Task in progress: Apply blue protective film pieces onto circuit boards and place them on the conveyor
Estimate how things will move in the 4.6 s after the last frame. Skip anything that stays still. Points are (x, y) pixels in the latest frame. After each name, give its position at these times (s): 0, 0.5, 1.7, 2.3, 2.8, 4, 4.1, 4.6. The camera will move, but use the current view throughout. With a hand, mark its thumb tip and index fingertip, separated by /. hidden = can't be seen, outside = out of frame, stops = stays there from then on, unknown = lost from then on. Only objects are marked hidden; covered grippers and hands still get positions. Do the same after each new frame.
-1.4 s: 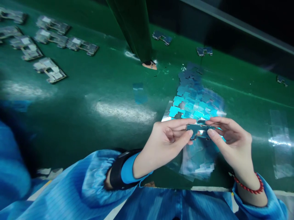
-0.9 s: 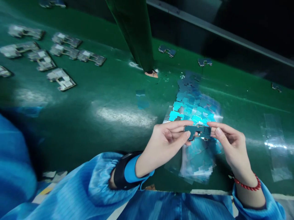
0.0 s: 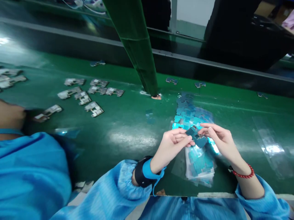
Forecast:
circuit board with blue film: (196, 136) (197, 131) (196, 134) (106, 104) (65, 93) (96, 96) stops
left hand: (196, 137)/(189, 135) (194, 136)/(187, 130) (194, 134)/(189, 132) (149, 102)/(150, 103) (127, 92)/(123, 89) (141, 97)/(134, 91) (140, 96)/(134, 91) (117, 94)/(130, 94)
right hand: (206, 130)/(199, 128) (207, 134)/(204, 134) (205, 131)/(203, 138) (197, 132)/(194, 130) (133, 94)/(141, 95) (136, 103)/(140, 102) (136, 103)/(140, 101) (134, 103)/(140, 101)

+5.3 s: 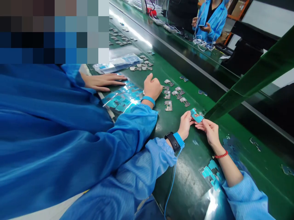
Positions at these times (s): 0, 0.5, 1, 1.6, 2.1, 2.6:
circuit board with blue film: (197, 116) (198, 118) (241, 127) (250, 138) stops
left hand: (192, 110)/(194, 115) (194, 113)/(196, 117) (191, 109)/(195, 115) (194, 117)/(198, 119) (238, 194)/(235, 187) (233, 186)/(228, 182)
right hand: (203, 120)/(198, 122) (202, 120)/(197, 123) (243, 123)/(241, 132) (234, 192)/(242, 169) (242, 200)/(243, 177) (226, 192)/(225, 175)

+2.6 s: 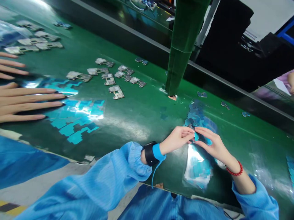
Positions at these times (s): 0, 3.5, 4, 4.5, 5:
circuit board with metal shields: (116, 92) (116, 92) (121, 96) (127, 100) (201, 136)
left hand: (199, 136)/(196, 135) (150, 79)/(146, 75) unknown

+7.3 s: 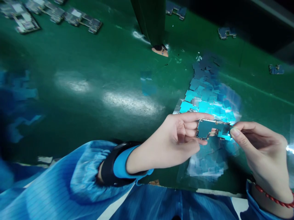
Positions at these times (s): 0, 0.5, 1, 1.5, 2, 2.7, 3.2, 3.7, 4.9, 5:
left hand: (202, 146)/(216, 120) (203, 146)/(216, 119) (206, 146)/(217, 121) (211, 138)/(216, 120) (204, 144)/(216, 120) (199, 146)/(216, 120) (203, 146)/(216, 120) (209, 141)/(216, 120) (207, 130)/(215, 119) (210, 132)/(215, 119)

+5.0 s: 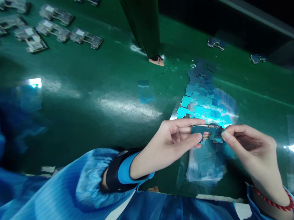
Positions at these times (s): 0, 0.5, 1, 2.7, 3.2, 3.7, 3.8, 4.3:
circuit board with metal shields: (207, 133) (205, 132) (205, 132) hidden hidden (205, 127) (203, 125) (206, 128)
blue protective film piece: (207, 133) (205, 132) (205, 131) hidden hidden (205, 127) (203, 126) (206, 129)

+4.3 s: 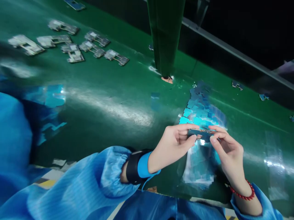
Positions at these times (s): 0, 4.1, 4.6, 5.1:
left hand: (198, 137)/(201, 129) outside (34, 47)/(28, 33) unknown

